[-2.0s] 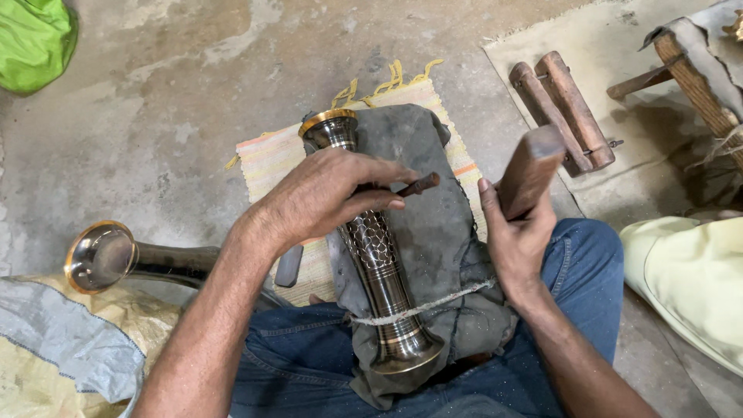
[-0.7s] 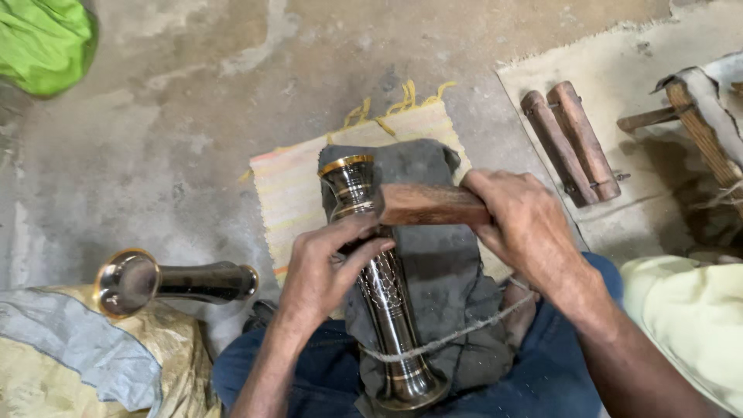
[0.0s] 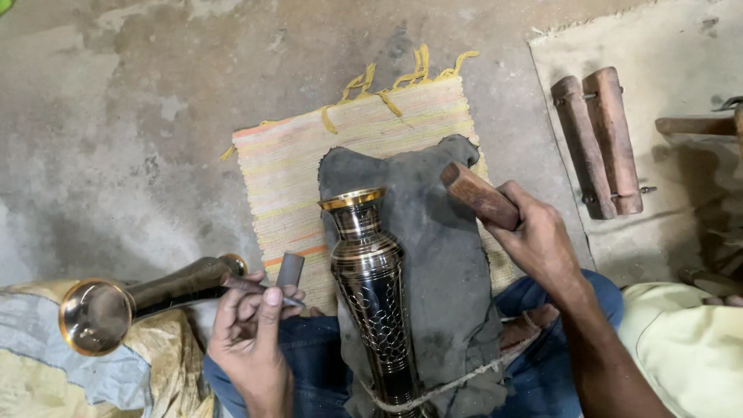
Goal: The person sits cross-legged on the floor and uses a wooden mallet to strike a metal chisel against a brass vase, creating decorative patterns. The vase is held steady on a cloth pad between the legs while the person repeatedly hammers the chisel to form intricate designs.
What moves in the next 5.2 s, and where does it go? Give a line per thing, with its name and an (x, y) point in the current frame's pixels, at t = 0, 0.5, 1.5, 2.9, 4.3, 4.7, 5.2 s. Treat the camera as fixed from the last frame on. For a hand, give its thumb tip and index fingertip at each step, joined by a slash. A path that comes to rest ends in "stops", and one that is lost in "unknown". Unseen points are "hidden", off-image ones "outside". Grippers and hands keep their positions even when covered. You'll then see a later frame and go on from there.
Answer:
wooden stick mallet: (492, 206) (476, 215) (456, 197) (531, 224) (479, 200) (440, 195) (490, 187)
small metal chisel: (262, 291) (366, 261) hidden (454, 250) (395, 244) (393, 246) (390, 248)
left hand: (275, 293)/(263, 275) (385, 268)/(368, 239) (391, 264)/(372, 258) (446, 268)/(455, 239) (407, 251)/(391, 230) (387, 257)/(366, 258) (406, 248)/(387, 226)
right hand: (487, 221)/(497, 203) (483, 229)/(483, 196) (477, 194)/(467, 167) (511, 228)/(528, 213) (497, 204)/(488, 179) (471, 189)/(458, 161) (486, 186)/(489, 159)

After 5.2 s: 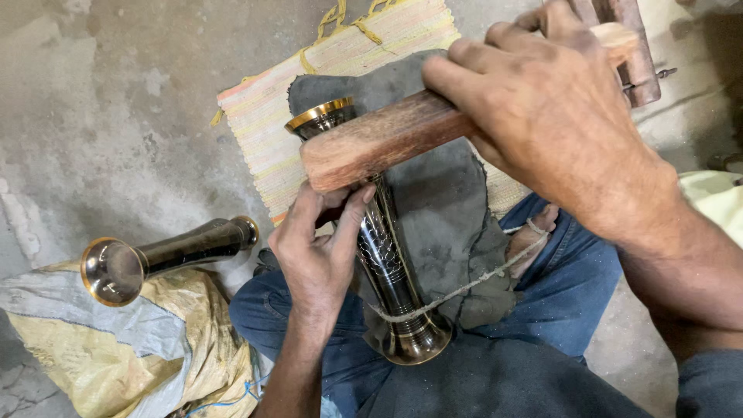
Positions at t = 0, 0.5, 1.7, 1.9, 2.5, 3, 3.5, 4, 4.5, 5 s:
wooden stick mallet: (453, 114) (490, 101) (514, 153) (505, 130) (444, 124) (565, 234) (511, 237) (525, 244) (527, 196) (517, 197)
small metal chisel: (346, 194) (391, 163) (406, 187) (392, 175) (351, 179) (278, 259) (342, 304) (347, 291) (344, 287) (349, 274)
left hand: (365, 192)/(341, 169) (395, 187)/(384, 150) (398, 210)/(410, 173) (390, 198)/(393, 160) (361, 197)/(338, 159) (287, 262)/(279, 245) (347, 312)/(354, 298) (352, 301)/(357, 281) (351, 301)/(358, 282) (356, 286)/(356, 269)
right hand: (451, 112)/(447, 75) (479, 139)/(481, 121) (487, 165)/(496, 156) (494, 157)/(496, 151) (468, 144)/(471, 117) (532, 246)/(541, 221) (477, 266)/(496, 229) (508, 269)/(535, 227) (516, 219)/(531, 182) (517, 219)/(536, 187)

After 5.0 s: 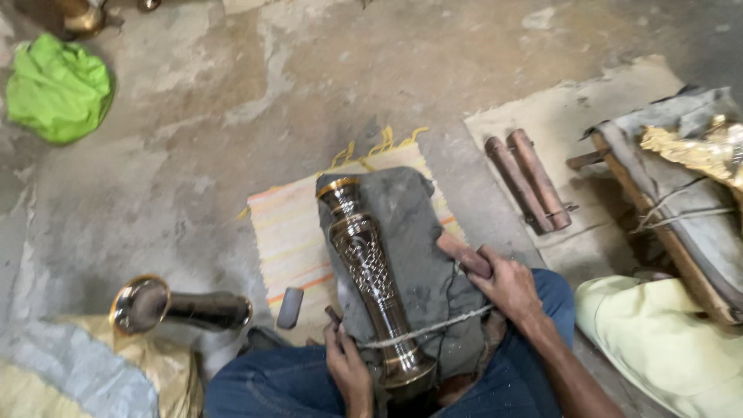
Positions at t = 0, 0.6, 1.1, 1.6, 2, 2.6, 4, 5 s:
wooden stick mallet: (470, 259) (461, 223) (423, 211) (410, 182) (427, 189) (453, 206) (383, 170) (418, 185)
small metal chisel: (337, 320) (328, 246) (350, 227) (352, 230) (365, 222) (393, 220) (337, 232) (364, 216)
left hand: (341, 330)/(342, 320) (339, 254)/(327, 240) (362, 232)/(344, 216) (365, 231)/(348, 224) (378, 231)/(366, 211) (394, 233)/(392, 209) (351, 236)/(331, 231) (372, 227)/(360, 204)
right hand: (472, 274)/(482, 252) (455, 248)/(467, 217) (427, 219)/(417, 195) (410, 182)/(396, 158) (433, 195)/(428, 177) (446, 218)/(458, 206) (389, 172)/(378, 147) (424, 194)/(419, 168)

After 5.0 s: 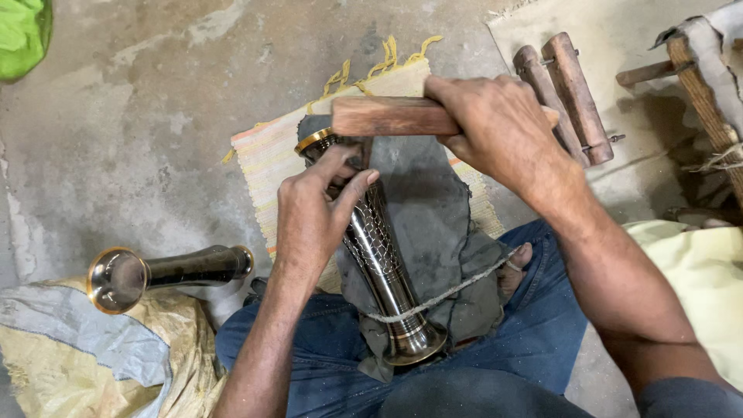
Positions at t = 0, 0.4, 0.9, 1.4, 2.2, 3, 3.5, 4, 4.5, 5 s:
wooden stick mallet: (432, 117) (452, 143) (452, 157) (447, 120) (350, 101) (417, 112) (465, 98) (447, 95) (367, 97) (322, 102)
small metal chisel: (362, 163) (385, 166) (386, 178) (365, 161) (311, 186) (343, 163) (365, 161) (360, 156) (313, 179) (293, 187)
left hand: (373, 176)/(356, 147) (385, 183)/(380, 150) (389, 191)/(393, 161) (368, 178)/(358, 146) (331, 189)/(308, 191) (354, 176)/(338, 150) (365, 183)/(362, 145) (361, 181)/(352, 149) (326, 183)/(302, 161) (313, 187)/(293, 190)
right hand: (440, 129)/(434, 93) (460, 162)/(471, 143) (463, 156)/(471, 141) (451, 135)/(456, 124) (356, 97)/(339, 76) (423, 115)/(425, 97) (440, 125)/(462, 107) (445, 120)/(453, 112) (370, 94)/(356, 75) (328, 93)/(311, 75)

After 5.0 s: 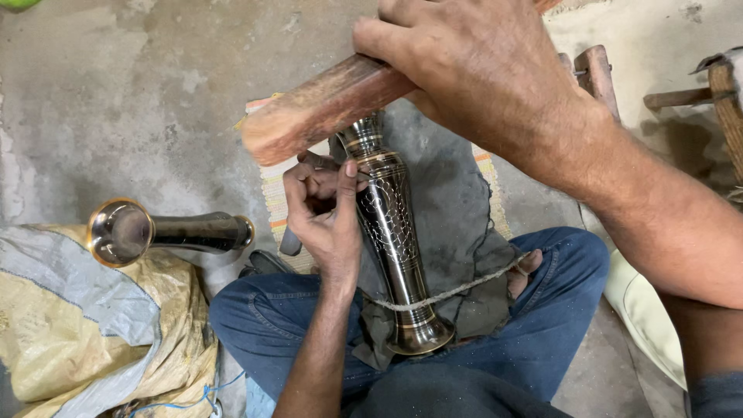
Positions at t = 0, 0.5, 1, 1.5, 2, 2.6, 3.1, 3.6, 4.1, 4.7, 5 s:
wooden stick mallet: (389, 79) (415, 66) (464, 91) (465, 110) (373, 75) (364, 116) (423, 96) (470, 84) (500, 91) (504, 157) (515, 197)
small metal chisel: (329, 165) (348, 148) (368, 145) (378, 153) (334, 152) (332, 168) (359, 160) (372, 148) (410, 133) (431, 159) (432, 182)
left hand: (349, 168)/(328, 169) (363, 158)/(339, 137) (374, 166)/(372, 132) (385, 171)/(381, 141) (354, 163)/(330, 142) (343, 169)/(330, 155) (378, 158)/(358, 156) (387, 153)/(367, 129) (412, 159)/(407, 118) (422, 182)/(438, 147) (420, 194)/(441, 168)
right hand: (395, 72)/(386, 50) (421, 76)/(429, 52) (470, 101)/(486, 78) (480, 112)/(485, 89) (392, 73)/(382, 46) (367, 144)/(384, 114) (440, 89)/(422, 58) (471, 88)/(469, 54) (492, 130)/(504, 107) (493, 173)/(506, 164) (494, 181)/(509, 179)

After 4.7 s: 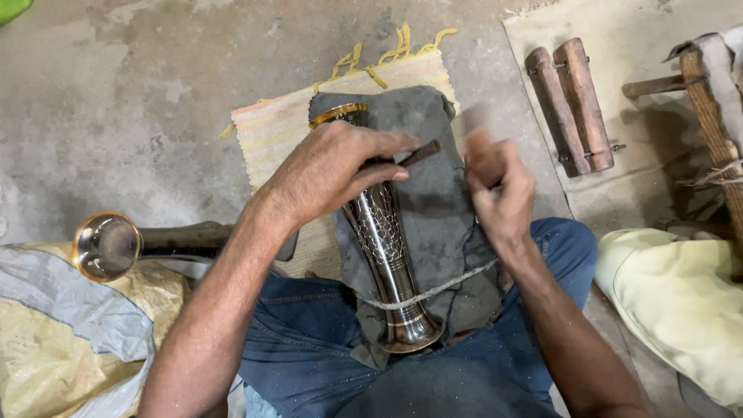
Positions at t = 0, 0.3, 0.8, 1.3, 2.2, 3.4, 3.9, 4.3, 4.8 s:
wooden stick mallet: (485, 153) (498, 192) (496, 161) (410, 72) (355, 62) (463, 80) (447, 114) (445, 115) (440, 105)
small metal chisel: (411, 159) (414, 181) (342, 138) (336, 146) (333, 141) (375, 137) (373, 148) (371, 148) (347, 133)
left hand: (403, 181)/(417, 147) (402, 193)/(422, 167) (367, 157)/(356, 119) (350, 152)/(326, 121) (351, 158)/(326, 135) (378, 165)/(370, 127) (377, 162)/(369, 128) (375, 167)/(366, 132) (352, 160)/(346, 124)
right hand: (476, 170)/(488, 161) (477, 178)/(491, 175) (476, 166)/(490, 146) (415, 68)/(414, 41) (388, 72)/(380, 46) (468, 127)/(473, 107) (462, 122)/(468, 106) (459, 125)/(465, 98) (451, 123)/(447, 85)

